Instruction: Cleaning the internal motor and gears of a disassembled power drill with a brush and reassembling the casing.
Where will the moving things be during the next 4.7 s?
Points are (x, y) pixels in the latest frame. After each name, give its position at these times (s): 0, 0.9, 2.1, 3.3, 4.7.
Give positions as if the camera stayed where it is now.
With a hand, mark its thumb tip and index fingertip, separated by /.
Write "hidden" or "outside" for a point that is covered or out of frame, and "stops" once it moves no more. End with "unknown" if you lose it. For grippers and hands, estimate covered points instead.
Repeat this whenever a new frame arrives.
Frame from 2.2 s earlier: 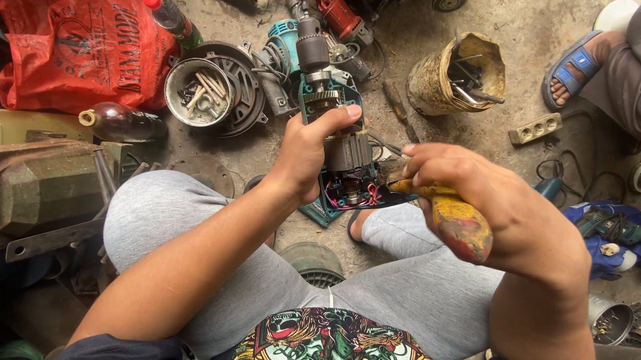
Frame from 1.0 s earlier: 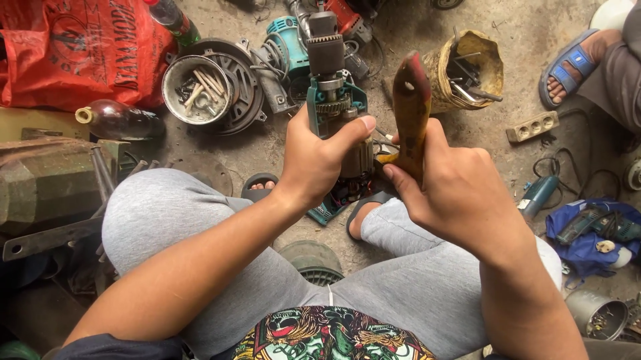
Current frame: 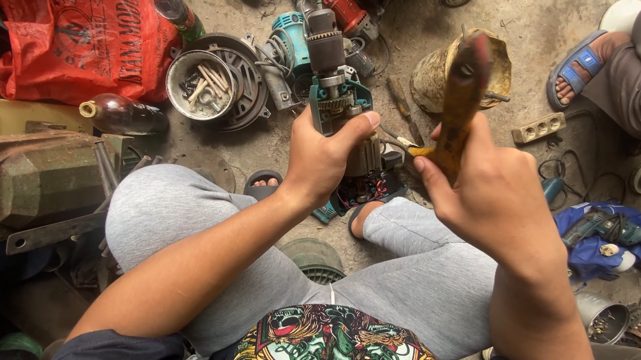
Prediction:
yellow brush with red-tipped handle: (456, 122) (428, 136) (461, 133) (432, 207) (431, 207)
left hand: (368, 121)/(361, 112) (367, 122)/(360, 113) (348, 111)/(353, 116) (350, 108)/(359, 114) (338, 108)/(354, 115)
right hand: (426, 159)/(446, 130) (406, 164)/(427, 131) (436, 163)/(456, 131) (406, 191)/(413, 185) (399, 206)/(407, 201)

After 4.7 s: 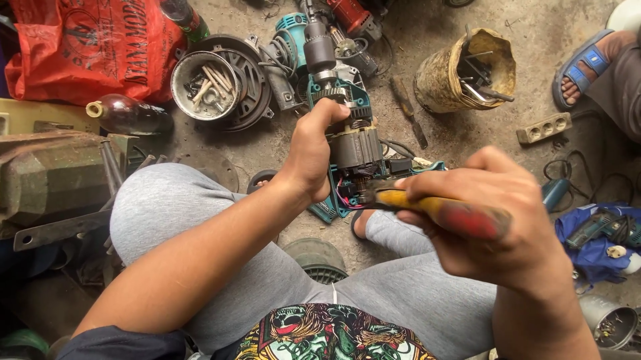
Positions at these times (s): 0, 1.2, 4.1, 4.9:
opened teal power drill: (355, 142) (354, 144) (383, 83) (349, 129)
yellow brush with red-tipped handle: (433, 207) (458, 180) (491, 64) (632, 132)
left hand: (340, 108)/(355, 114) (347, 112)/(356, 117) (368, 44)/(392, 36) (341, 81)/(357, 71)
right hand: (401, 206)/(409, 201) (428, 195)/(439, 173) (469, 60)/(464, 58) (591, 124)/(606, 121)

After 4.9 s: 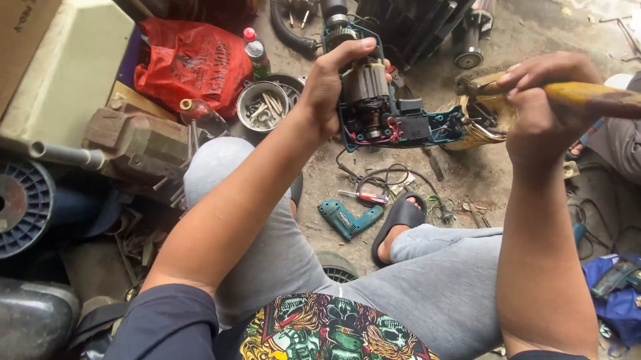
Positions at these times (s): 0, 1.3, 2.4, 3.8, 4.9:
opened teal power drill: (366, 85) (352, 99) (360, 106) (366, 113) (358, 116)
yellow brush with red-tipped handle: (551, 95) (485, 109) (481, 102) (471, 97) (414, 120)
left hand: (364, 43)/(375, 51) (350, 69)/(364, 69) (344, 76)/(371, 74) (349, 96)/(363, 90) (331, 104)/(365, 90)
right hand: (528, 94)/(531, 85) (440, 115)/(447, 123) (439, 109)/(448, 113) (430, 105)/(438, 108) (394, 114)/(391, 96)

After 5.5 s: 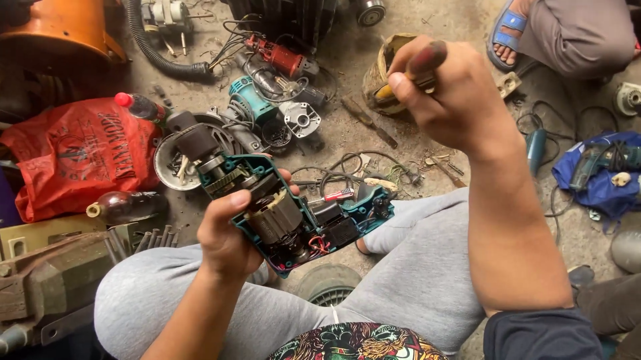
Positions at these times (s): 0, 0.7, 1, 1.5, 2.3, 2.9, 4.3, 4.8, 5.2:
opened teal power drill: (272, 212) (266, 219) (261, 218) (254, 215) (253, 224) (256, 211) (277, 222) (260, 199) (244, 196)
yellow brush with red-tipped handle: (413, 75) (405, 128) (377, 195) (398, 179) (364, 141) (376, 144) (364, 226) (404, 154) (386, 191)
left hand: (240, 198)/(265, 159) (255, 234)/(252, 167) (257, 234)/(251, 167) (281, 237)/(256, 171) (285, 247)/(256, 182) (272, 228)/(247, 167) (268, 207)/(270, 167) (236, 176)/(246, 157) (205, 176)/(223, 157)
right hand: (394, 78)/(401, 79) (379, 141)/(376, 142) (347, 191)/(357, 192) (355, 161)/(370, 173) (335, 171)/(348, 147) (345, 167)/(359, 148) (320, 234)/(336, 229) (359, 174)/(362, 160) (340, 189)/(356, 180)

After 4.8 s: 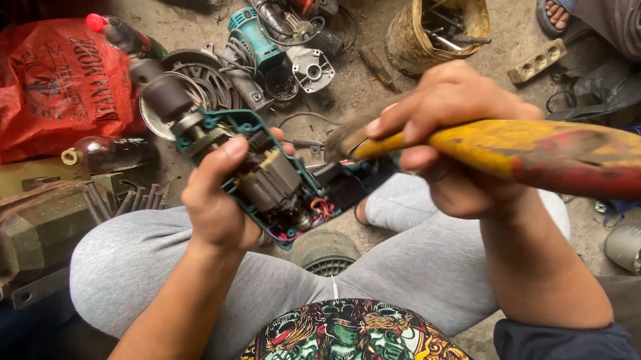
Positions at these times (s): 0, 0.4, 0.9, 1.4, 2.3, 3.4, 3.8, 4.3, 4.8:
opened teal power drill: (265, 176) (246, 171) (231, 164) (231, 157) (261, 167) (267, 170) (272, 171) stops
yellow brush with red-tipped handle: (461, 143) (421, 182) (419, 193) (413, 228) (368, 251) (366, 237) (416, 213) (421, 214) (370, 260)
left hand: (238, 147)/(251, 123) (200, 146)/(223, 122) (178, 141)/(202, 126) (177, 139)/(206, 123) (228, 140)/(257, 128) (248, 145)/(262, 138) (246, 150)/(267, 137) (243, 151)/(269, 135) (248, 148)/(274, 137)
right hand: (398, 163)/(401, 144) (363, 174)/(386, 166) (363, 178)/(395, 168) (388, 253)/(404, 221) (344, 277)/(336, 258) (330, 257)/(336, 251) (385, 228)/(391, 207) (392, 230)/(398, 208) (334, 287)/(341, 274)

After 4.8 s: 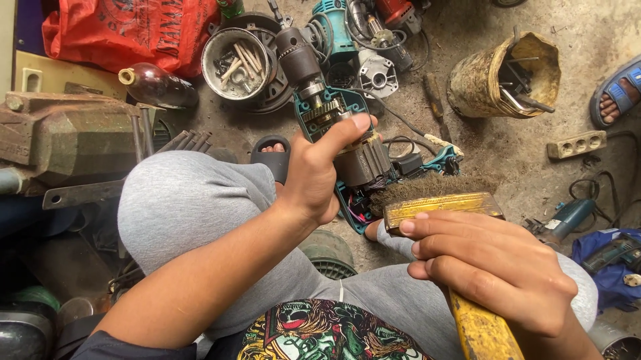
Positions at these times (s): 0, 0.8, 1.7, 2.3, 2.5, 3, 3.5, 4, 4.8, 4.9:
opened teal power drill: (361, 155) (358, 157) (361, 159) (363, 158) (362, 158) (362, 158) (362, 157) (363, 158) (370, 165) (369, 165)
yellow brush with red-tipped handle: (461, 270) (465, 268) (493, 223) (489, 215) (488, 215) (487, 213) (489, 211) (489, 213) (491, 218) (493, 219)
left hand: (351, 121)/(368, 120) (354, 128)/(366, 120) (350, 127)/(362, 116) (366, 128)/(364, 128) (348, 132)/(362, 126) (347, 128)/(365, 119) (361, 128)/(365, 128) (360, 130)/(369, 126) (375, 138)/(375, 133) (347, 142)/(380, 125)
right hand: (410, 284)/(420, 274) (422, 280)/(420, 268) (436, 229)/(469, 211) (427, 218)/(457, 211) (429, 219)/(461, 208) (431, 214)/(465, 203) (427, 217)/(458, 208) (432, 219)/(461, 207) (439, 220)/(474, 205) (440, 223)/(473, 211)

